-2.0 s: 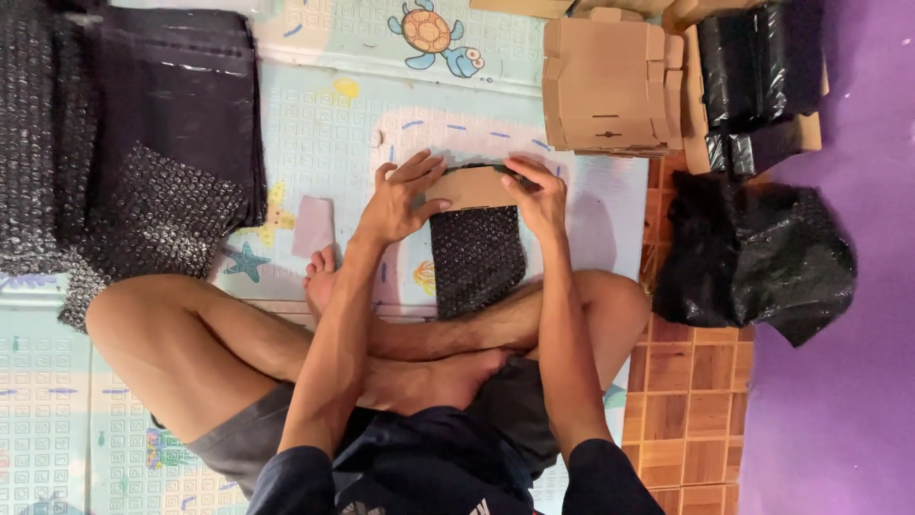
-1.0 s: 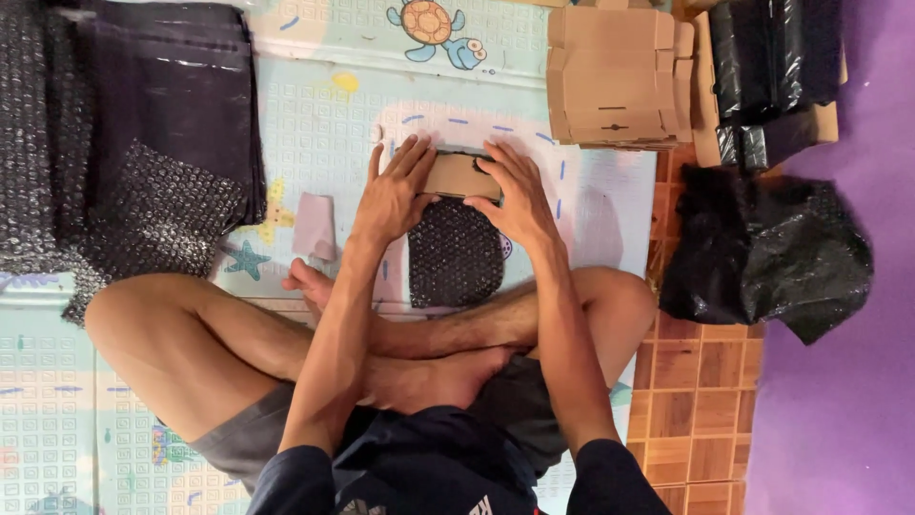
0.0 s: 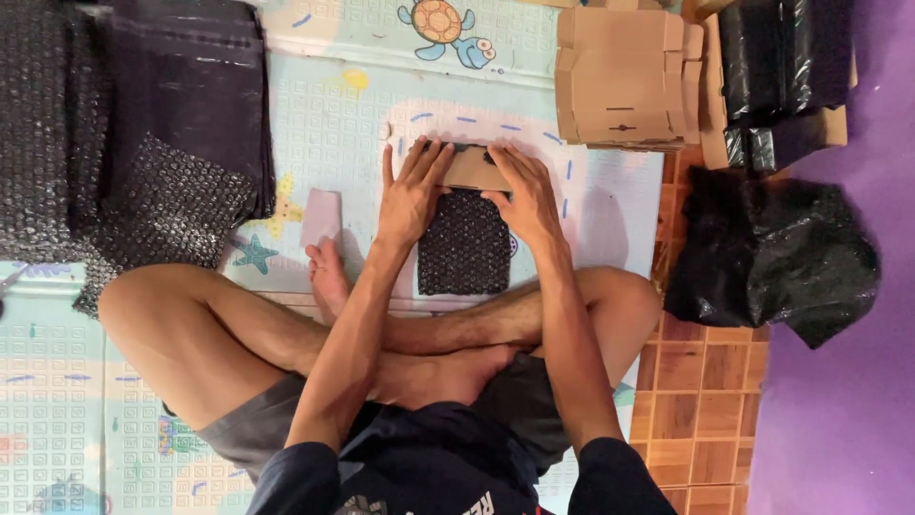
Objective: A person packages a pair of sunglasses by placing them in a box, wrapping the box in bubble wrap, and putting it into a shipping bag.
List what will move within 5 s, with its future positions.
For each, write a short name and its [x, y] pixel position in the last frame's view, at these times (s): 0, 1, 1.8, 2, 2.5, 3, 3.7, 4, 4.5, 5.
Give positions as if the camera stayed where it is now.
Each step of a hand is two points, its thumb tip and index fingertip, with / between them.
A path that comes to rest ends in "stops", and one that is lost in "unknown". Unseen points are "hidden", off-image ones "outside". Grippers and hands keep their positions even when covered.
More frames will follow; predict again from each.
left hand: [454, 188]/[450, 145] [453, 190]/[457, 151] [454, 171]/[434, 160] [445, 152]/[424, 153] [441, 163]/[402, 144] [471, 192]/[461, 154] [473, 203]/[476, 168] [479, 209]/[491, 168] [479, 207]/[495, 181] [477, 197]/[491, 171]
right hand: [482, 192]/[488, 147] [484, 191]/[490, 152] [496, 160]/[502, 155] [499, 165]/[511, 142] [501, 167]/[512, 171] [499, 172]/[491, 165] [494, 180]/[493, 173] [494, 182]/[494, 176] [497, 194]/[498, 178] [435, 284]/[450, 239]

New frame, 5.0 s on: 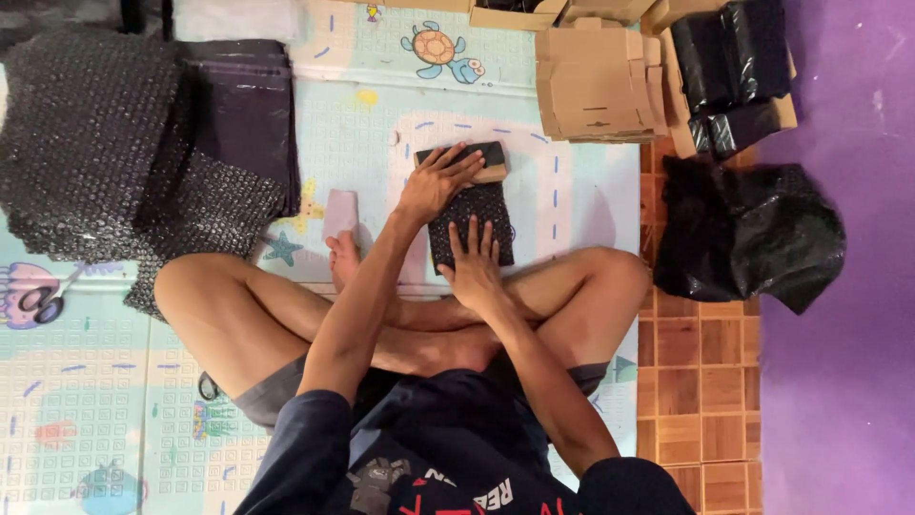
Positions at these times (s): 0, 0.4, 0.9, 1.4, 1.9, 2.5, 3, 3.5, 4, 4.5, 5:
small brown cardboard box: [470, 164] [466, 166] [468, 166] [463, 167] [460, 171] [456, 174] [457, 178] [458, 186] [463, 193] [468, 206] [464, 213]
left hand: [473, 185]/[484, 161] [446, 199]/[482, 164] [455, 186]/[486, 166] [464, 177]/[473, 150] [426, 160]/[411, 167] [425, 181]/[410, 167] [425, 189]/[409, 171] [424, 207]/[413, 178] [425, 213]/[424, 184] [426, 214]/[427, 210] [437, 225]/[421, 223]
right hand: [440, 265]/[452, 224] [441, 283]/[456, 242] [482, 217]/[481, 213] [490, 163]/[501, 160] [490, 164]/[500, 161] [493, 174]/[505, 164] [495, 179]/[503, 166] [493, 196]/[509, 184] [498, 202]/[494, 174] [501, 208]/[500, 199] [493, 208]/[500, 209]

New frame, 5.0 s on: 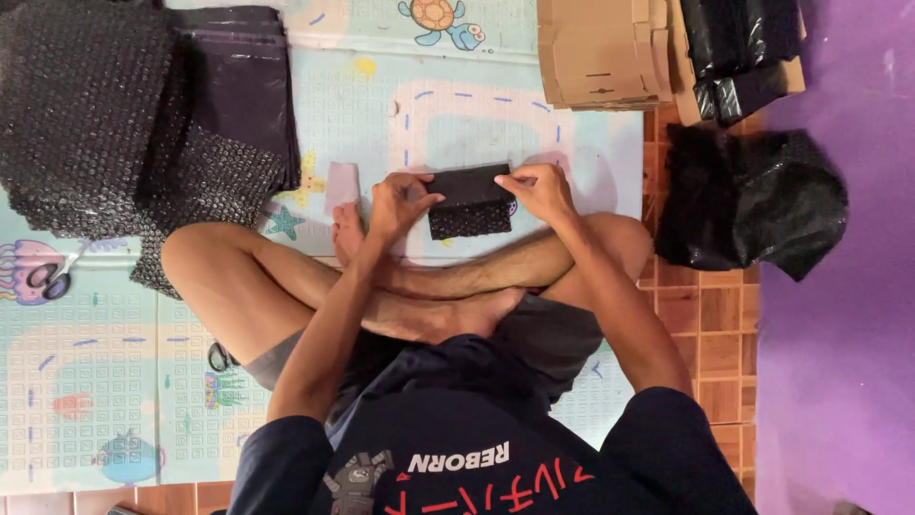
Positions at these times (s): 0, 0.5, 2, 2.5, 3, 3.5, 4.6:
small brown cardboard box: [469, 186] [466, 189] [464, 167] [464, 160] [465, 179] [468, 179] [463, 206]
black bubble wrap sheet: [470, 203] [467, 204] [465, 182] [463, 171] [465, 183] [468, 183] [464, 208]
left hand: [442, 198]/[426, 197] [434, 201]/[419, 194] [427, 171]/[416, 161] [429, 167]/[417, 153] [419, 185]/[416, 178] [426, 164]/[402, 156] [431, 201]/[415, 194]
right hand: [497, 181]/[504, 181] [500, 182]/[512, 173] [503, 163]/[511, 152] [503, 162]/[511, 150] [511, 186]/[510, 177] [503, 166]/[509, 172] [495, 200]/[509, 199]

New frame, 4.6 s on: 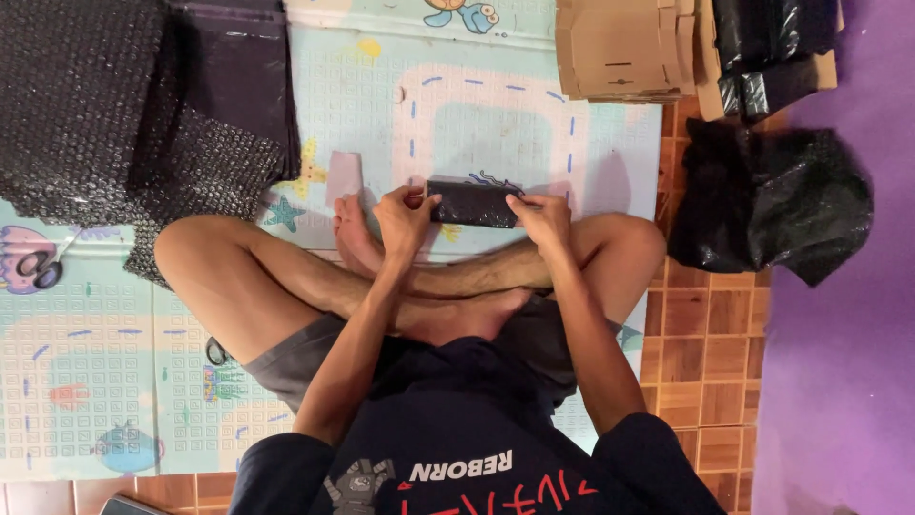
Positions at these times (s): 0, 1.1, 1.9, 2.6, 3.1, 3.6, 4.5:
small brown cardboard box: [472, 203] [473, 172] [467, 190] [470, 209] [471, 208] [469, 211] [455, 216]
black bubble wrap sheet: [473, 205] [474, 173] [467, 190] [470, 209] [471, 208] [469, 211] [455, 216]
left hand: [439, 197]/[422, 189] [434, 167]/[424, 158] [438, 200]/[436, 162] [445, 205]/[444, 194] [445, 202]/[444, 197] [442, 200]/[427, 163] [423, 201]/[407, 172]
right hand: [505, 198]/[519, 196] [510, 173]/[507, 153] [503, 205]/[502, 176] [494, 202]/[499, 195] [492, 198]/[502, 195] [491, 201]/[489, 186] [449, 227]/[452, 203]

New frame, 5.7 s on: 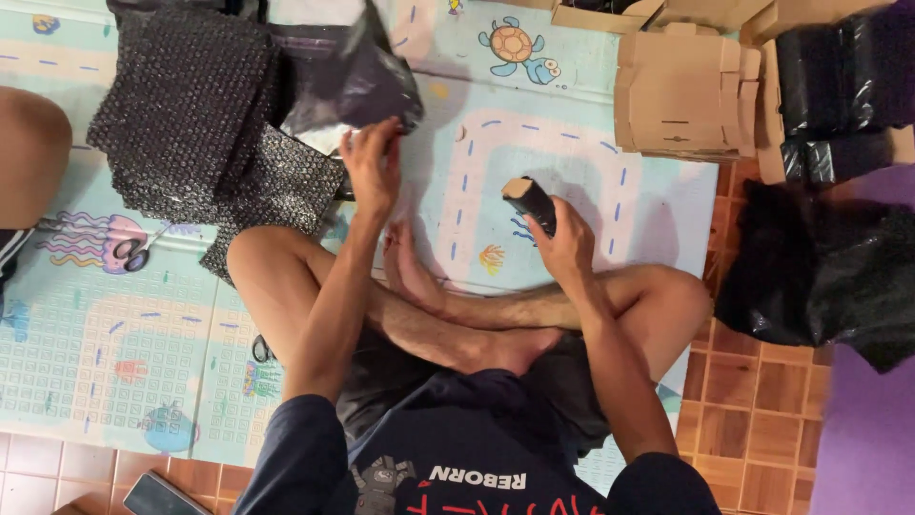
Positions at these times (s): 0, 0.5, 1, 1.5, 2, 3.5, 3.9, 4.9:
small brown cardboard box: [533, 205] [617, 202] [564, 213] [543, 221] [519, 229] [495, 233] [482, 210] hidden
black bubble wrap sheet: [536, 207] [617, 202] [564, 216] [544, 224] [519, 229] [495, 235] [482, 210] hidden
black plastic shipping bag: [357, 83] [491, 180] [469, 166] [465, 164] [463, 161] [498, 161] [462, 140] [517, 151]
left hand: [395, 137]/[396, 119] [460, 211]/[459, 218] [502, 230]/[498, 219] [493, 220]/[493, 209] [485, 200]/[484, 200] [504, 196]/[494, 186] [461, 166]/[462, 173] [520, 242]/[507, 217]
right hand: [525, 219]/[547, 199] [620, 179]/[618, 186] [551, 205]/[562, 206] [529, 218]/[544, 215] [514, 241]/[529, 224] [513, 257]/[518, 205] [475, 220]/[485, 183] [527, 198]/[527, 197]

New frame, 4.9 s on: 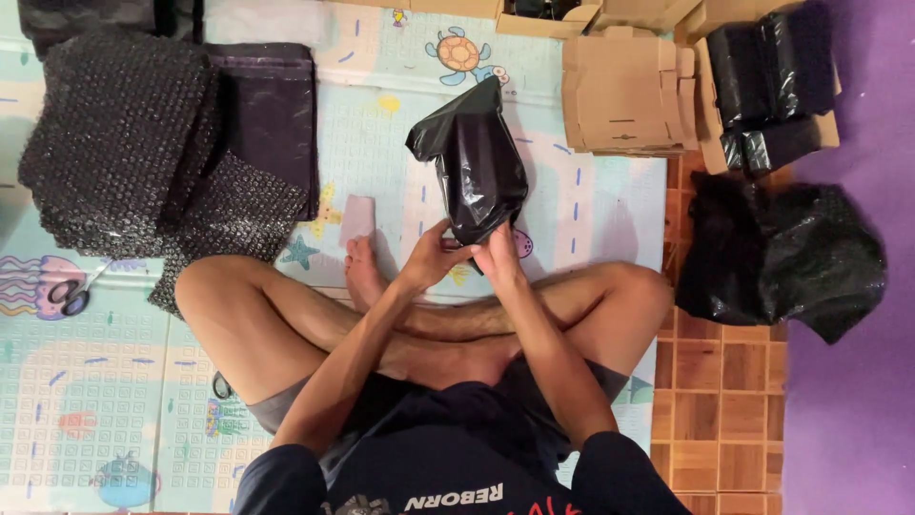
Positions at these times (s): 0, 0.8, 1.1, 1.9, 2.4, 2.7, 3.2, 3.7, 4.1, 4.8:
black plastic shipping bag: [472, 160] [462, 175] [458, 180] [451, 221] [453, 214] [452, 213] [453, 213] [458, 217] [457, 214] [468, 219]
left hand: [483, 250]/[469, 225] [471, 254]/[457, 254] [477, 267]/[458, 262] [447, 272]/[431, 286] [468, 269]/[467, 273] [460, 272]/[460, 276] [459, 262]/[460, 274] [469, 267]/[467, 275] [459, 277]/[467, 276] [461, 194]/[454, 155]
right hand: [487, 205]/[487, 204] [493, 195]/[488, 195] [494, 199]/[487, 201] [493, 195]/[486, 205] [497, 205]/[491, 210] [501, 205]/[506, 218] [497, 216]/[496, 204] [505, 210]/[499, 207] [503, 212]/[491, 210] [502, 209]/[491, 204]

